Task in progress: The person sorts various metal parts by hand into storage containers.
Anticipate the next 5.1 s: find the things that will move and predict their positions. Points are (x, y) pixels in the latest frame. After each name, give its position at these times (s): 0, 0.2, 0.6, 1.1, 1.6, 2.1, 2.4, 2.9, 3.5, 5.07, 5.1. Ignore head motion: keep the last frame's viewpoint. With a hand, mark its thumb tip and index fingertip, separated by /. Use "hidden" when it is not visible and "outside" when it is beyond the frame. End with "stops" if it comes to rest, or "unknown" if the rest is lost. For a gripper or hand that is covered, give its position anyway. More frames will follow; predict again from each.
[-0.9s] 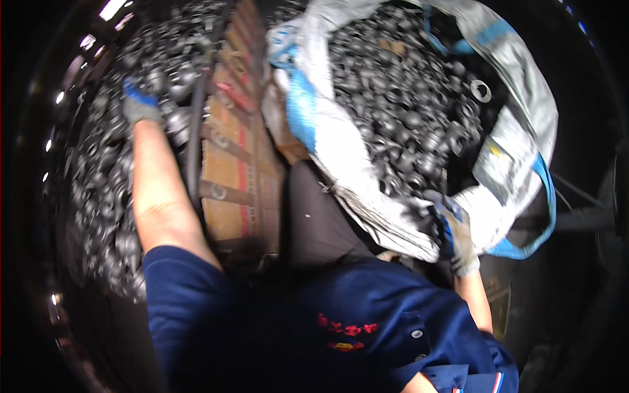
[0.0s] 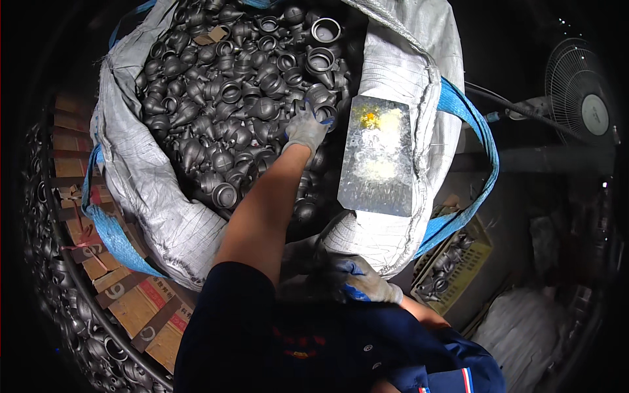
gray cast metal pipe fitting with side spout: (320, 117) (315, 121) (266, 153) (256, 214) (258, 242) (269, 249) (273, 246) (277, 259) (276, 263) (255, 286) (255, 287)
thin metal scraper blade: (322, 243) (324, 242) (330, 242) (315, 222) (334, 255) (347, 256) (356, 242) (354, 238) (339, 223) (304, 279) (304, 280)
left hand: (328, 121)/(304, 103) (310, 121)/(296, 110) (254, 163)/(260, 153) (230, 230)/(242, 217) (216, 220)/(238, 198) (221, 235)/(249, 209) (220, 244)/(232, 217) (225, 275)/(223, 253) (244, 291)/(236, 230) (267, 313)/(213, 247) (267, 314)/(214, 248)
right hand: (336, 277)/(320, 266) (331, 277)/(322, 275) (321, 271)/(304, 258) (299, 256)/(292, 235) (312, 282)/(301, 267) (316, 281)/(314, 264) (326, 263)/(320, 235) (337, 258)/(323, 251) (333, 252)/(329, 219) (334, 292)/(317, 273) (334, 294)/(317, 274)

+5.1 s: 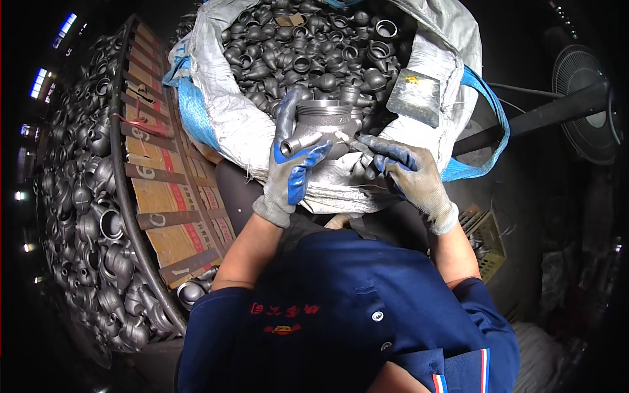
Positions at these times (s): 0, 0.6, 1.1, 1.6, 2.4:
gray cast metal pipe fitting with side spout: (321, 128) (331, 133) (341, 134) (331, 131) (330, 133)
thin metal scraper blade: (357, 145) (379, 111) (376, 110) (350, 143) (365, 145)
left hand: (325, 148)/(299, 96) (331, 147)/(307, 96) (343, 159)/(323, 108) (331, 159)/(307, 106) (343, 158)/(311, 100)
right hand: (379, 163)/(368, 144) (357, 149)/(379, 106) (353, 155)/(370, 111) (381, 173)/(372, 143) (393, 173)/(382, 149)

